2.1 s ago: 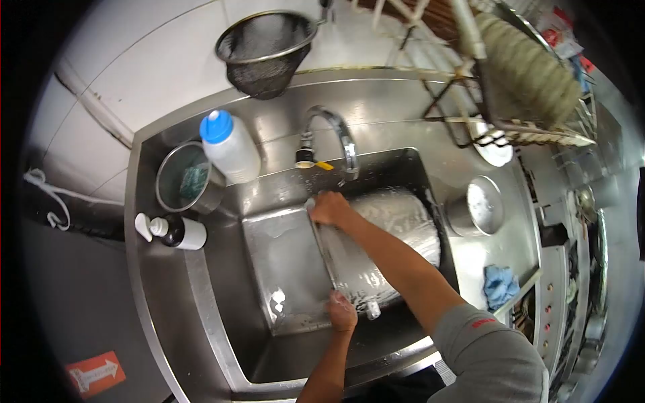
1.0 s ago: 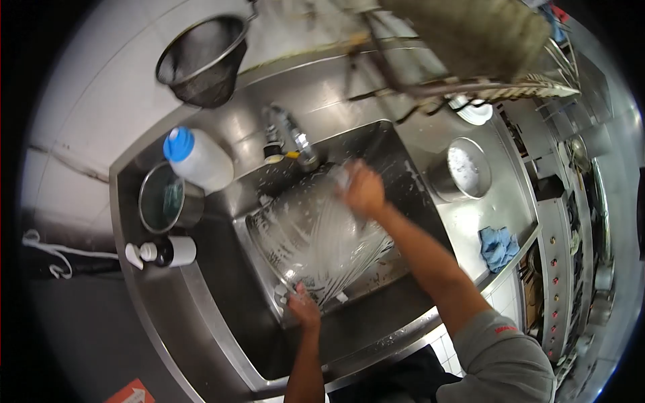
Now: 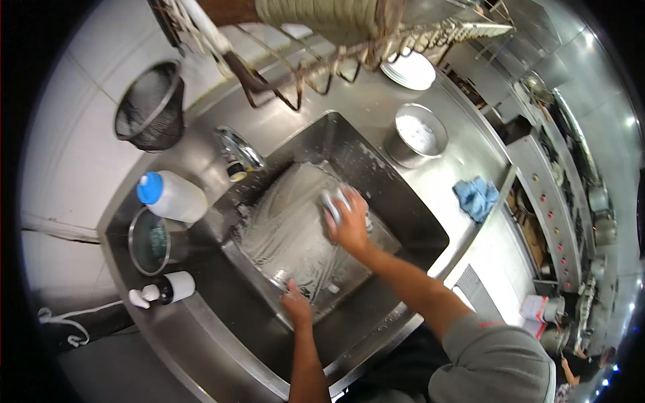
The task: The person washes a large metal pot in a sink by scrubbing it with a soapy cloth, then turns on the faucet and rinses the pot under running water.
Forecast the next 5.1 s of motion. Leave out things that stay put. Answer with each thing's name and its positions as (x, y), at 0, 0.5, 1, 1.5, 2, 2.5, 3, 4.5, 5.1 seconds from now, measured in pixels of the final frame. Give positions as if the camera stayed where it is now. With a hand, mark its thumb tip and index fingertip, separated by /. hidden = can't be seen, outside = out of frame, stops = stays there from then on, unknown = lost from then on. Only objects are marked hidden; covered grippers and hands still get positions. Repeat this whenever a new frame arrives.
large metal pot: (299, 228) (312, 228) (312, 221) (299, 226) (303, 227) (291, 234) (304, 234) (303, 232) (317, 240)
light blue scrubbing cloth: (336, 204) (375, 226) (360, 203) (270, 269) (236, 231) (314, 209) (232, 248) (281, 262) (288, 261)
yellow faucet lever: (259, 167) (261, 167) (251, 155) stops
left hand: (291, 280)/(288, 282) (257, 169)/(258, 166) (284, 214)/(270, 201) (255, 271)/(260, 265) (257, 272)/(263, 269) (267, 272)/(271, 275) (287, 282)/(287, 285) (253, 252)/(256, 251) (296, 286)/(297, 287)
right hand: (330, 214)/(335, 200) (370, 224)/(380, 220) (356, 206)/(365, 191) (270, 274)/(262, 258) (241, 243)/(240, 232) (317, 223)/(310, 207) (236, 255)/(233, 244) (288, 273)/(278, 264) (287, 253)/(283, 242)

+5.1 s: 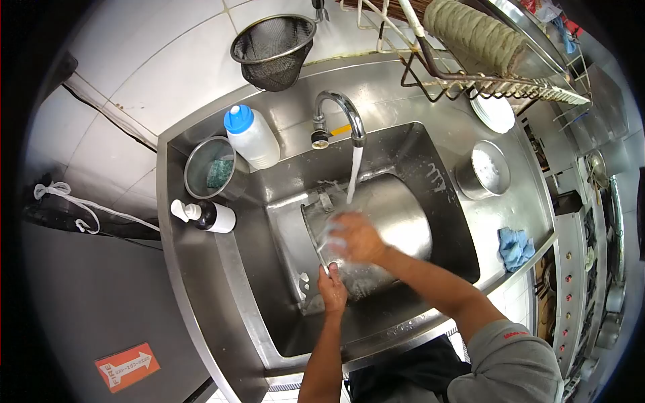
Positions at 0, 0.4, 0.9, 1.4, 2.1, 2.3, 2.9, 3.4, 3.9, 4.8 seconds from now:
large metal pot: (369, 230) (374, 230) (357, 223) (354, 222) (348, 224) (349, 224) (353, 228) (354, 219) (348, 216) (352, 226)
light blue scrubbing cloth: (336, 238) (334, 244) (348, 245) (345, 250) (396, 177) (392, 234) (357, 222) (389, 246) (376, 227) (383, 180)
left hand: (333, 263)/(331, 266) (328, 262)/(331, 259) (318, 258)/(319, 265) (297, 230)/(299, 236) (297, 232)/(298, 238) (297, 232)/(298, 237) (315, 261)/(312, 268) (313, 248)/(308, 249) (319, 255)/(314, 252) (327, 276)/(321, 274)
right hand: (338, 230)/(338, 219) (340, 249)/(340, 235) (356, 254)/(351, 237) (349, 253)/(344, 236) (395, 183)/(402, 177) (390, 239)/(393, 224) (361, 224)/(358, 208) (387, 248)/(384, 233) (377, 232)/(374, 213) (380, 190)/(385, 180)

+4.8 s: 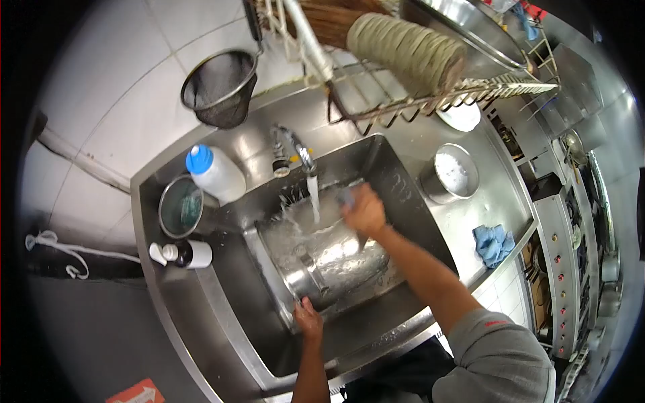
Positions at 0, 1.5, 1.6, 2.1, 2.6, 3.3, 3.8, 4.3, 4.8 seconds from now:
large metal pot: (324, 246) (327, 248) (327, 249) (322, 243) (312, 246) (304, 251) (317, 253) (312, 242) (308, 241)
light blue scrubbing cloth: (348, 198) (365, 203) (355, 183) (354, 194) (296, 239) (292, 212) (346, 202) (363, 204) (353, 200)
left hand: (306, 297)/(300, 295) (298, 298)/(298, 299) (302, 300)/(301, 300) (309, 297)/(309, 299) (284, 272)/(288, 276) (285, 279)/(290, 289) (278, 268)/(282, 277) (291, 282)/(297, 290) (292, 284)/(296, 288)
right hand: (346, 208)/(350, 198) (358, 206)/(365, 202) (344, 186)/(350, 184) (347, 198)/(345, 190) (301, 249)/(293, 236) (293, 215)/(295, 204) (344, 212)/(347, 201) (356, 209)/(353, 195) (345, 204)/(349, 193)

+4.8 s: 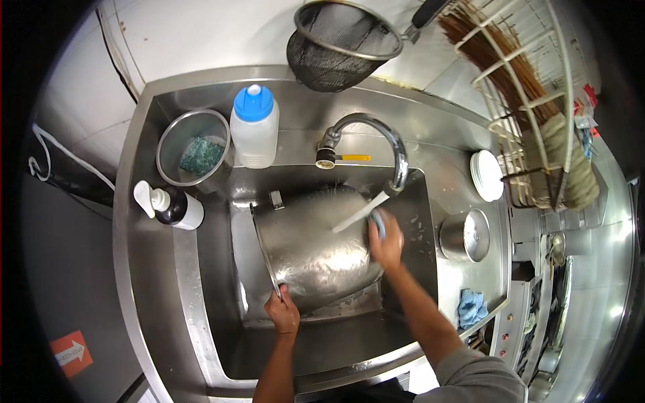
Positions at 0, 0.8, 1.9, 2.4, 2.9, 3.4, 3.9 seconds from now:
large metal pot: (315, 247) (321, 249) (326, 256) (325, 250) stops
light blue scrubbing cloth: (377, 224) (319, 204) (350, 269) (383, 214) (361, 194) (361, 209) (361, 224)
left hand: (282, 286)/(284, 291) (284, 292)/(285, 299) (278, 257)/(274, 265) (280, 268)/(277, 274) stops
right hand: (369, 224)/(375, 214) (316, 212)/(325, 201) (344, 274)/(349, 252) (370, 227)/(383, 214) (351, 204)/(359, 197) (342, 202)/(352, 195) (356, 233)/(365, 218)

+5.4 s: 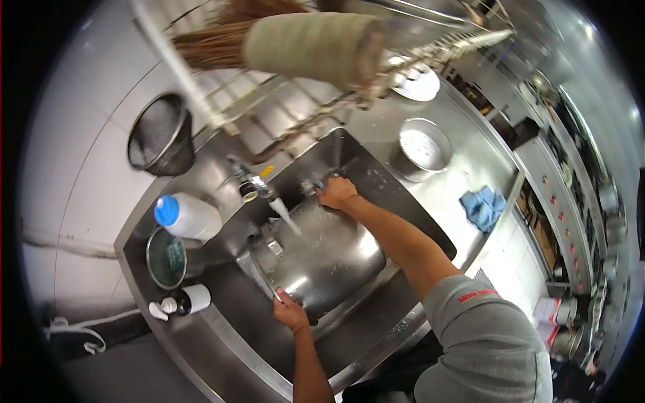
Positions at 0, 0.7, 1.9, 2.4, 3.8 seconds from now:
large metal pot: (319, 254) (326, 252) (323, 258) (317, 258) (305, 243)
light blue scrubbing cloth: (321, 186) (362, 237) (293, 214) (325, 196) (333, 212)
left hand: (278, 289)/(284, 296) (280, 282)/(283, 289) (283, 289)/(288, 299) (264, 255)/(249, 253) (291, 268)/(301, 278)
right hand: (315, 205)/(323, 197) (357, 244)/(356, 226) (292, 218)/(299, 214) (322, 212)/(326, 202) (332, 224)/(337, 204)

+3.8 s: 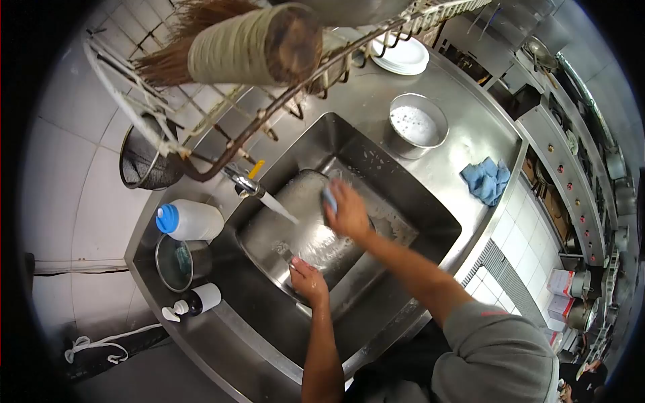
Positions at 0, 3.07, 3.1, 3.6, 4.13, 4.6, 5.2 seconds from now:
large metal pot: (305, 232) (334, 220) (333, 220) (320, 235) (298, 263) (302, 278) (288, 242)
light blue scrubbing cloth: (330, 198) (389, 313) (386, 314) (373, 308) hidden hidden (303, 233)
left hand: (293, 258)/(305, 267) (277, 209)/(282, 213) (276, 208)/(281, 213) (264, 217)/(299, 214) (275, 254)/(281, 255) (274, 269)/(278, 269) (269, 263)/(278, 262)
right hand: (330, 210)/(333, 190) (384, 326)/(377, 309) (382, 326)/(375, 309) (368, 315)/(365, 300) (266, 209)/(273, 190) (268, 233)/(264, 222) (303, 238)/(291, 227)

